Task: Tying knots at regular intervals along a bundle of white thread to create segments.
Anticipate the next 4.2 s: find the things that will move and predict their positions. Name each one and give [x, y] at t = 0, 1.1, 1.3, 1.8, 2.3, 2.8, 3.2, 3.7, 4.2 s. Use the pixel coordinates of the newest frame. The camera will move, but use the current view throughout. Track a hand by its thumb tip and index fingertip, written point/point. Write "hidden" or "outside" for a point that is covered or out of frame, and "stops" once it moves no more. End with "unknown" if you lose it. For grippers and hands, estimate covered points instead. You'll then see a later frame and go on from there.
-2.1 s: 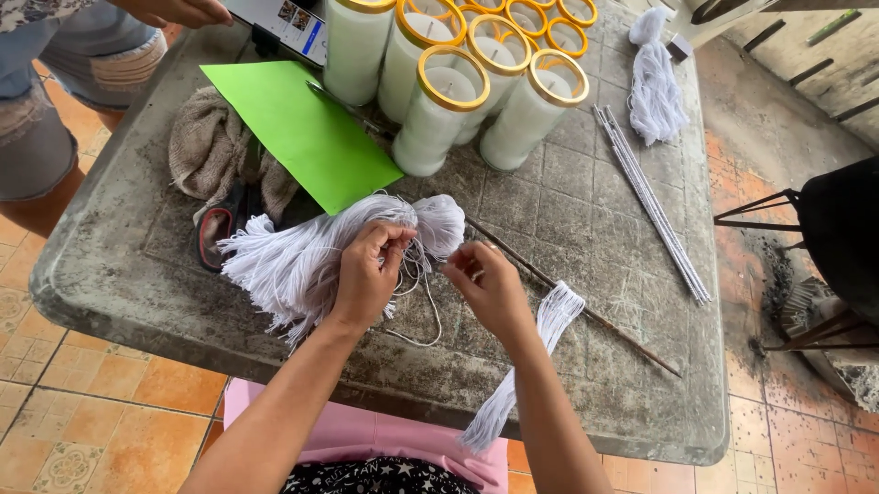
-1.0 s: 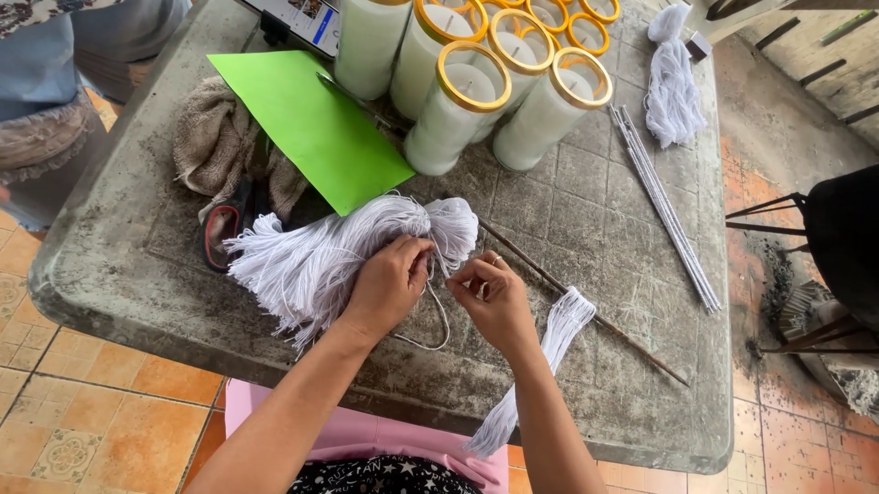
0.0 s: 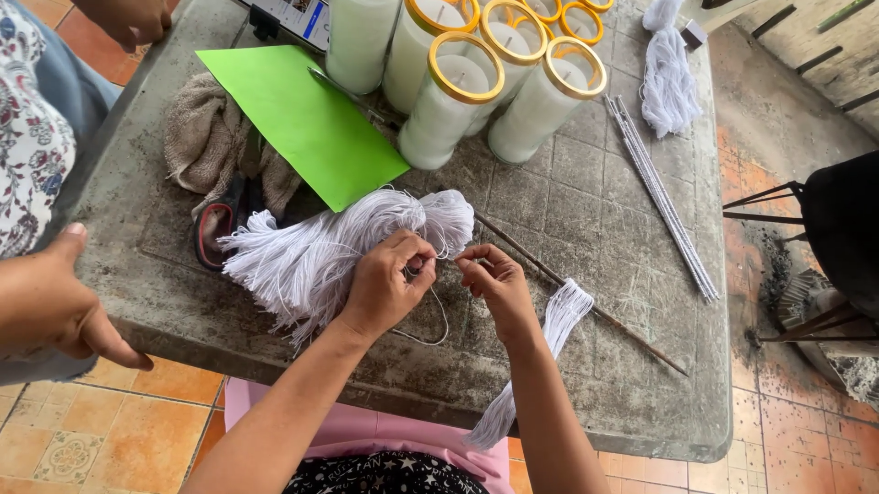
white thread strand: hidden hidden [442, 382] [489, 318] [457, 302] [491, 328] [481, 349] [481, 317] [489, 287]
left hand: [433, 261]/[433, 262] [422, 247]/[417, 240] [456, 271]/[512, 275] [453, 315]/[470, 306] [485, 310]/[483, 343] [498, 325]/[489, 347] [492, 321]/[483, 320] [477, 288]/[474, 272] [412, 273]/[421, 291]
right hand: [460, 262]/[459, 258] [498, 386]/[500, 369] [487, 303]/[493, 293] [498, 305]/[504, 275] [471, 313]/[462, 325] [486, 316]/[475, 313] [476, 319]/[475, 312] [474, 318]/[474, 312] [613, 267]/[600, 273]

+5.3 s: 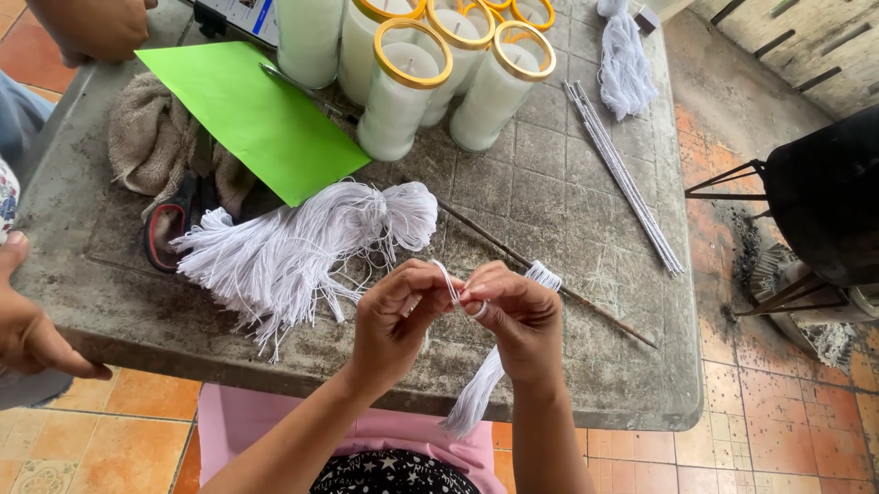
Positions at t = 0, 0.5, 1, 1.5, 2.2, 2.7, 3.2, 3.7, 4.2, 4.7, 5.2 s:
white thread strand: [449, 284] [458, 302] [460, 279] [453, 300] [447, 306] [441, 286] [432, 278] [435, 282] [422, 293] [421, 309] [408, 300]
left hand: [450, 292]/[456, 287] [448, 285]/[442, 252] [453, 274]/[450, 275] [453, 278]/[458, 273] [452, 281]/[446, 286] [426, 263]/[425, 270] [416, 260]/[414, 265] [430, 277]/[426, 281] [413, 281]/[411, 287] [375, 240]/[380, 235] [364, 241]/[368, 236]
right hand: [463, 300]/[469, 295] [459, 291]/[462, 286] [462, 268]/[462, 270] [459, 271]/[454, 277] [463, 268]/[451, 282] [456, 275]/[434, 283] [446, 284]/[435, 288] [455, 273]/[429, 268] [412, 310]/[413, 332] [407, 257]/[413, 244] [397, 251]/[399, 246]

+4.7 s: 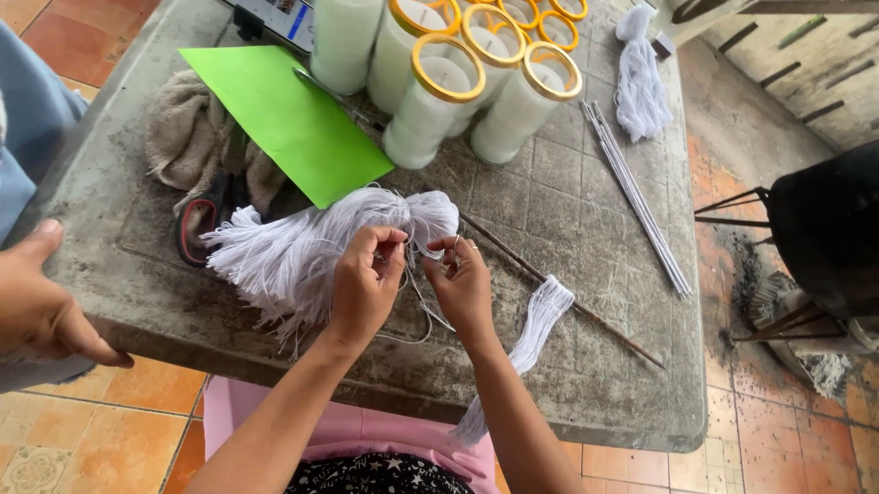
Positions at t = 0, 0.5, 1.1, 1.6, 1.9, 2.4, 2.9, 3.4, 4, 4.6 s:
white thread strand: hidden hidden hidden hidden [454, 273] [466, 349] [472, 301] [421, 316] [451, 303] [508, 292]
left hand: [398, 245]/[402, 240] [387, 245]/[391, 241] [396, 258]/[405, 235] [404, 257]/[416, 234] [391, 252]/[409, 229] [469, 273]/[504, 265] [412, 282]/[427, 267] [403, 333]/[396, 323] [429, 270]/[430, 273] [459, 314]/[471, 321]
right hand: [425, 263]/[432, 251] [416, 257]/[418, 252] [501, 252]/[471, 261] [440, 263]/[446, 269] [465, 295]/[469, 300] [485, 304]/[495, 307] [555, 292]/[561, 282] [429, 324]/[435, 310] [443, 316]/[443, 311] [573, 265]/[573, 277]

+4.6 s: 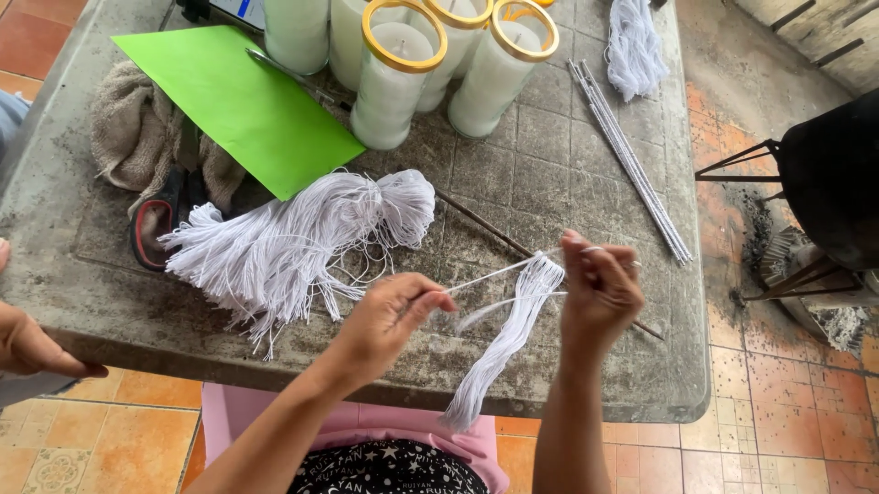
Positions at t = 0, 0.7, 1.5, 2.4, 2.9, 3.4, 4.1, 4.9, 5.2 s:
white thread strand: [494, 273] [442, 276] [424, 312] [458, 280] [458, 278] [440, 287] [472, 301] [450, 294] [463, 290]
left hand: [442, 299]/[456, 306] [433, 278]/[440, 280] [449, 298]/[457, 287] [446, 271]/[442, 279] [454, 278]/[455, 278] [438, 270]/[429, 281] [440, 291]/[433, 296] [439, 287]/[458, 268] [444, 327]/[451, 354]
right hand: [564, 240]/[564, 253] [445, 282]/[449, 278] [474, 298]/[471, 299] [456, 286]/[457, 283] [460, 282]/[454, 282] [453, 284]/[448, 291] [490, 267]/[469, 269] [473, 263]/[440, 274] [490, 255]/[464, 238]

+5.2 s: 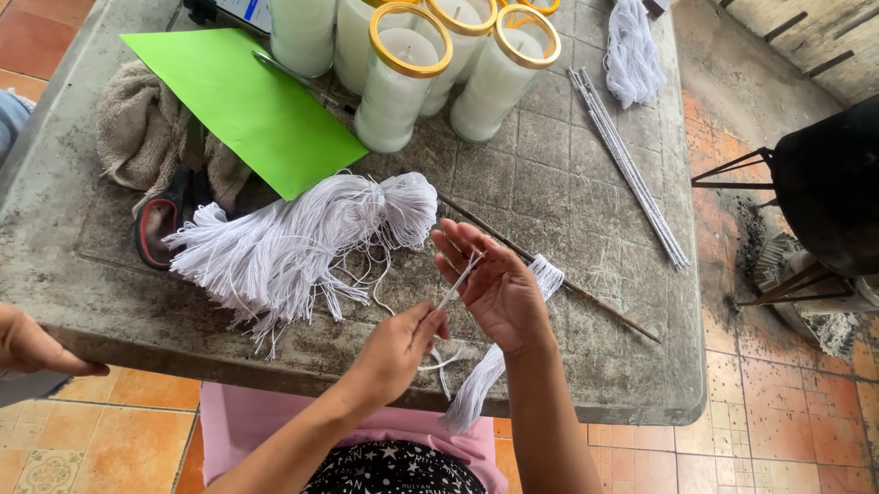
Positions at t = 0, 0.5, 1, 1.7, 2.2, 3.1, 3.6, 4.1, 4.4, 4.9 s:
white thread strand: [439, 365] [411, 269] [406, 268] [402, 269] hidden hidden hidden hidden hidden hidden
white thread strand: hidden hidden hidden [405, 242] [466, 440] [422, 295] [440, 258] [450, 286] [429, 282] [434, 277]
left hand: [439, 318]/[446, 345] [367, 236]/[379, 236] [379, 232]/[389, 226] [379, 236]/[392, 209] [389, 226]/[392, 215] [391, 255]/[406, 249] [411, 283]/[410, 306] [439, 282]/[441, 284] [439, 292]/[440, 295] [438, 294]/[438, 299]
right hand: [484, 246]/[458, 230] [429, 246]/[431, 241] [413, 230]/[420, 226] [413, 250]/[414, 251] [473, 360]/[469, 356] [401, 315]/[406, 290] [447, 271]/[456, 273] [441, 296]/[451, 274] [440, 281]/[438, 280] [456, 265]/[437, 273]

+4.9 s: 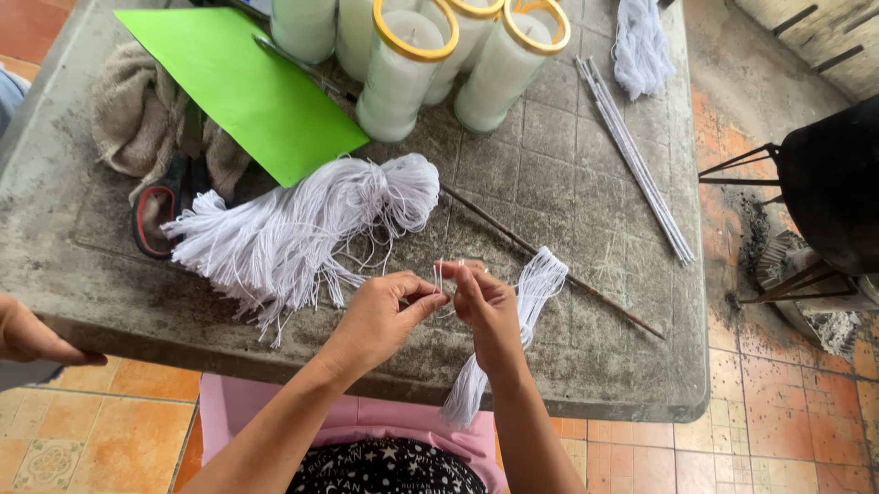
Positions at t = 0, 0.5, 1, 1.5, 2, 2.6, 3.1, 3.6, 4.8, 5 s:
white thread strand: hidden hidden hidden hidden hidden [452, 352] [459, 339] [453, 330] stops
white thread strand: [439, 279] [467, 270] [457, 266] [448, 262] [443, 274] [409, 310] [432, 305] [472, 278] [463, 285] [473, 285]
left hand: [444, 296]/[443, 301] [419, 285]/[429, 295] [371, 269]/[370, 264] [367, 253]/[363, 244] [430, 259]/[431, 247] [440, 312]/[432, 295] [460, 296]/[459, 293] [462, 282]/[460, 285] [458, 292]/[465, 283] [457, 291]/[460, 293]
right hand: [462, 266]/[442, 274] [514, 249]/[509, 255] [546, 258]/[550, 263] [533, 263]/[537, 268] [440, 281]/[459, 281] [451, 324]/[450, 312] [474, 279]/[477, 278] [465, 282]/[470, 278] [476, 290]/[469, 297] [473, 291]/[467, 295]

